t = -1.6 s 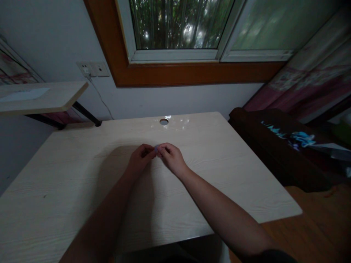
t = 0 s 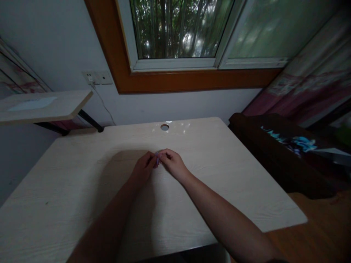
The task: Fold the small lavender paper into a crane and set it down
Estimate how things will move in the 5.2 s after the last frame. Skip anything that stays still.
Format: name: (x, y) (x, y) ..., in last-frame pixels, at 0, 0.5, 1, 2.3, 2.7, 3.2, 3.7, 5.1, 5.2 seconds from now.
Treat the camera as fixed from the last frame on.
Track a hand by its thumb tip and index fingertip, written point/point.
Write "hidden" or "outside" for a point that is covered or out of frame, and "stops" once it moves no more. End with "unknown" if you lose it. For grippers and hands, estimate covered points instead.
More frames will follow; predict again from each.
right hand: (159, 155)/(157, 158) (158, 155)/(157, 157) (158, 157)/(160, 160) (158, 155)/(156, 157) (159, 154)/(157, 157) (159, 154)/(157, 156) (160, 153)/(158, 156) (160, 152)/(158, 152) (159, 152)/(158, 151)

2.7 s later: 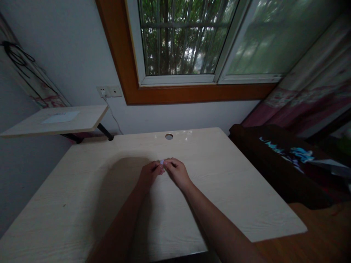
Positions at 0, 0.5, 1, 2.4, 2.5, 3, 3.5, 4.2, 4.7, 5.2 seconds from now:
right hand: (165, 163)/(163, 165) (166, 162)/(163, 164) (166, 162)/(164, 164) (166, 161)/(164, 160) (166, 161)/(164, 159) (165, 160)/(164, 159) (166, 160)/(165, 159) stops

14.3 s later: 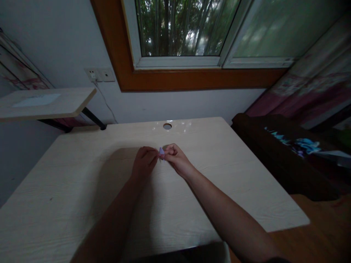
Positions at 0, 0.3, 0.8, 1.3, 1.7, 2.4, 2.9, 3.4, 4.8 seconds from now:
right hand: (162, 156)/(167, 151) (164, 155)/(165, 154) (167, 151)/(164, 155) (162, 156)/(162, 155) (162, 156)/(162, 157) (163, 158)/(165, 161) (163, 159)/(162, 159) (162, 158)/(163, 160) (166, 151)/(166, 152)

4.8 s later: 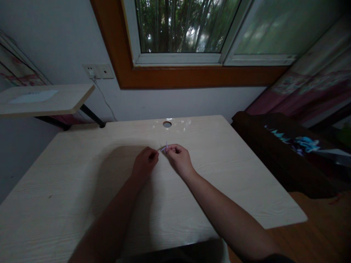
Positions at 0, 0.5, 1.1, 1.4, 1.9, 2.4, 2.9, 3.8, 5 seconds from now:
right hand: (166, 149)/(166, 150) (162, 154)/(161, 154) (162, 155)/(162, 155) (162, 157)/(162, 157) (162, 154)/(162, 154) (162, 153)/(162, 154) (163, 151)/(162, 153) (165, 148)/(165, 150) (162, 155)/(162, 156)

